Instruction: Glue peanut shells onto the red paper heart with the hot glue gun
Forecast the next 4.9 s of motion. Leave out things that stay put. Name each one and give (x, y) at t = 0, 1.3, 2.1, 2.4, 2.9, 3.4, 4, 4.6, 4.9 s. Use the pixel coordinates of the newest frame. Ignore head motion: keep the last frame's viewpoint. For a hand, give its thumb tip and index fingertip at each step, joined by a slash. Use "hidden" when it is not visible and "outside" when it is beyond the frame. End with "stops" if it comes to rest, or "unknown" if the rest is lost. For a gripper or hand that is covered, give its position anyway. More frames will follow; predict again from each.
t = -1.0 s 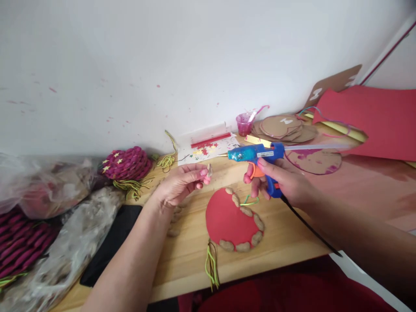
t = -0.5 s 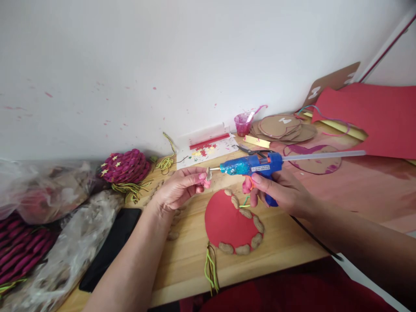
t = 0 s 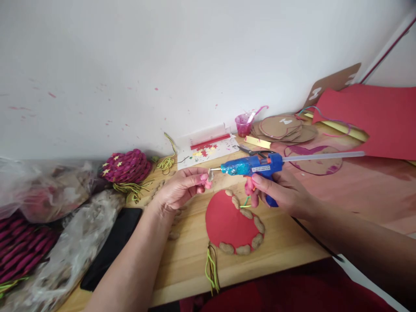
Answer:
blue hot glue gun: (257, 168) (256, 166) (255, 168) (255, 170) (253, 175) stops
right hand: (250, 176)/(253, 190) (249, 175)/(255, 190) (247, 176)/(255, 192) (248, 179)/(253, 193) (244, 186)/(251, 200) (246, 186)/(250, 200) (246, 185)/(252, 199) stops

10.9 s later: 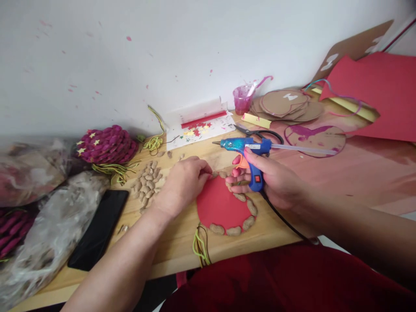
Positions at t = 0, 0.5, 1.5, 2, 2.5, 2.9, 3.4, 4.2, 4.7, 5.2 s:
blue hot glue gun: (250, 151) (251, 147) (252, 141) (253, 137) (242, 132) (243, 132) (241, 135) stops
red paper heart with peanut border: (223, 205) (223, 205) (223, 204) (220, 208) (212, 203) stops
left hand: (205, 173)/(210, 175) (206, 173)/(210, 178) (220, 234)/(227, 236) (217, 240)/(216, 231) (181, 223)/(180, 227) (131, 204)/(135, 203) (149, 184)/(149, 182) (156, 174)/(160, 173) (157, 168)/(162, 167) (162, 172)/(164, 171)
right hand: (241, 149)/(239, 163) (241, 147)/(239, 159) (241, 138)/(242, 155) (244, 133)/(243, 150) (238, 125)/(235, 141) (240, 128)/(235, 143) (235, 132)/(232, 146) (235, 132)/(232, 147) (234, 131)/(231, 147) (231, 130)/(233, 149)

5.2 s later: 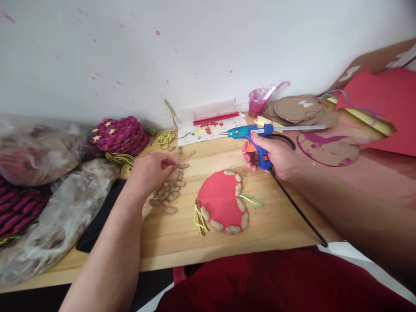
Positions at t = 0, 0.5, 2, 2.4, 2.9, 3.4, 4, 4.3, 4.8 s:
blue hot glue gun: (255, 137) (255, 137) (261, 148) (259, 149) stops
peanut shell: (177, 166) (179, 157) (205, 150) stops
left hand: (173, 166)/(174, 166) (181, 160)/(177, 159) (206, 153)/(201, 158) (208, 154)/(204, 158) (208, 154)/(205, 158) stops
right hand: (248, 131)/(248, 150) (248, 133)/(248, 151) (252, 157)/(250, 171) (251, 158)/(253, 172) stops

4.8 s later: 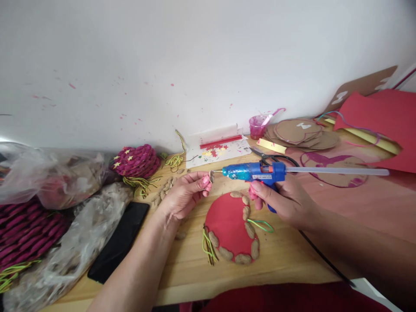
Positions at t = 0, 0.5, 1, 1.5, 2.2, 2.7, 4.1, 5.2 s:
blue hot glue gun: (259, 174) (256, 181) (255, 182) (257, 181) (256, 179) (255, 171) (253, 171) (252, 172)
peanut shell: (211, 177) (206, 172) (207, 172) (207, 172) (206, 172) (221, 194) (226, 194) (227, 195)
left hand: (212, 179)/(210, 179) (208, 176)/(205, 176) (209, 176)/(205, 177) (208, 176)/(205, 177) (209, 176)/(205, 178) (217, 190)/(221, 190) (220, 196)/(224, 198) (220, 197)/(224, 197)
right hand: (250, 183)/(254, 195) (249, 191)/(254, 203) (247, 194)/(255, 206) (248, 193)/(255, 205) (247, 190)/(254, 203) (246, 168)/(248, 185) (241, 174)/(244, 186) (240, 174)/(244, 186)

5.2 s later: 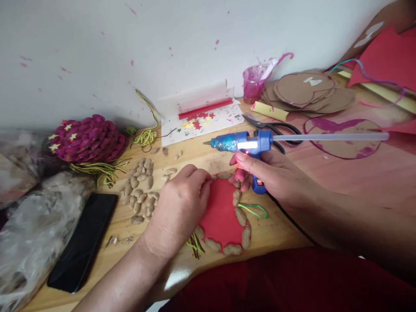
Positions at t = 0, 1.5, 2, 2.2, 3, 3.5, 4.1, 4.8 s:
blue hot glue gun: (247, 147) (247, 147) (246, 148) (247, 148) (251, 143) (244, 153) (243, 153) (255, 141)
left hand: (204, 180)/(210, 180) (203, 181)/(209, 181) (204, 181)/(209, 183) (204, 181)/(209, 183) (205, 178)/(208, 180) (205, 179)/(209, 182) (205, 179)/(209, 182) (199, 165)/(198, 170)
right hand: (231, 152)/(235, 167) (231, 153)/(235, 166) (230, 153)/(235, 167) (229, 151)/(234, 166) (235, 147)/(239, 159) (227, 156)/(232, 166) (228, 154)/(233, 165) (237, 144)/(242, 155)

